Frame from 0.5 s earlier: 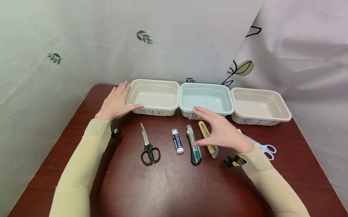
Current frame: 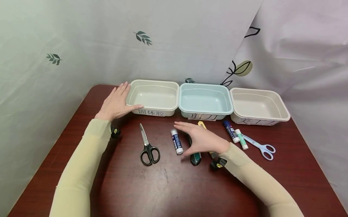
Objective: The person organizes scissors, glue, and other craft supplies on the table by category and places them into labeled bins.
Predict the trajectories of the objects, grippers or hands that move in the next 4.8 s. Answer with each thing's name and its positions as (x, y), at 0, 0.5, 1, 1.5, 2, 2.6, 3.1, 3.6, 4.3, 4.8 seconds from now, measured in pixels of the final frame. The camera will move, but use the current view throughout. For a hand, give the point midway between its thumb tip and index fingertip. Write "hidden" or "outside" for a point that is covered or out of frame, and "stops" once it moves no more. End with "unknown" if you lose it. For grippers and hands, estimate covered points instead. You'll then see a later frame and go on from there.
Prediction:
white-capped glue stick with blue label: (177, 142) (177, 142) (177, 142) (177, 138) (176, 128) (175, 108) (171, 91) (166, 89) (159, 103) (159, 103)
right hand: (175, 142) (172, 142) (173, 142) (173, 138) (172, 128) (171, 107) (168, 90) (162, 88) stops

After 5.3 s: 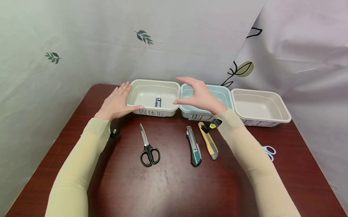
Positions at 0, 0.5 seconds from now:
right hand: (172, 89) (187, 93)

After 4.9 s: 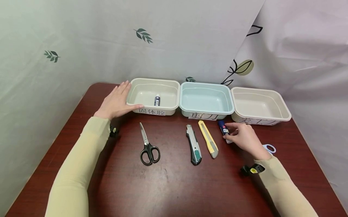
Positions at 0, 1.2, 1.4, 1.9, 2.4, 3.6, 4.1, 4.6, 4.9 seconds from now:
dark blue capped glue stick: (225, 131) (222, 129) (221, 126) (219, 114) (211, 100) (184, 85) (178, 90) (160, 102) (160, 102)
right hand: (224, 132) (222, 129) (221, 127) (219, 117) (210, 101) (182, 83) (175, 88) stops

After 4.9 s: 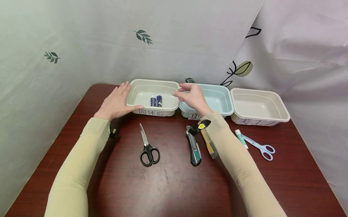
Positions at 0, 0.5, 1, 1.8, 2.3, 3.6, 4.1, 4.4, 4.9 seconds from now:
right hand: (173, 88) (174, 89) (181, 89) (201, 95) (214, 99) (244, 117) (245, 126) (243, 132) (241, 137)

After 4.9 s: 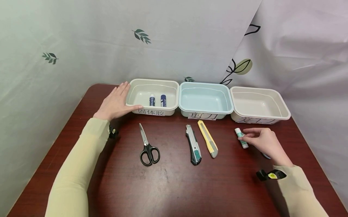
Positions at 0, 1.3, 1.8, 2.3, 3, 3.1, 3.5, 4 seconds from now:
green and white glue stick: (241, 138) (238, 138) (237, 134) (231, 128) (212, 114) (210, 112) (203, 103) (197, 92)
right hand: (241, 136) (238, 137) (237, 133) (231, 127) (211, 112) (209, 110) (202, 101) (195, 89)

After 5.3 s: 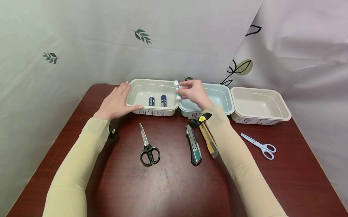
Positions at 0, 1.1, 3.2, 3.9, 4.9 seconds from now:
green and white glue stick: (177, 90) (170, 102) stops
right hand: (174, 87) (173, 88) (171, 115) (153, 140) (142, 154)

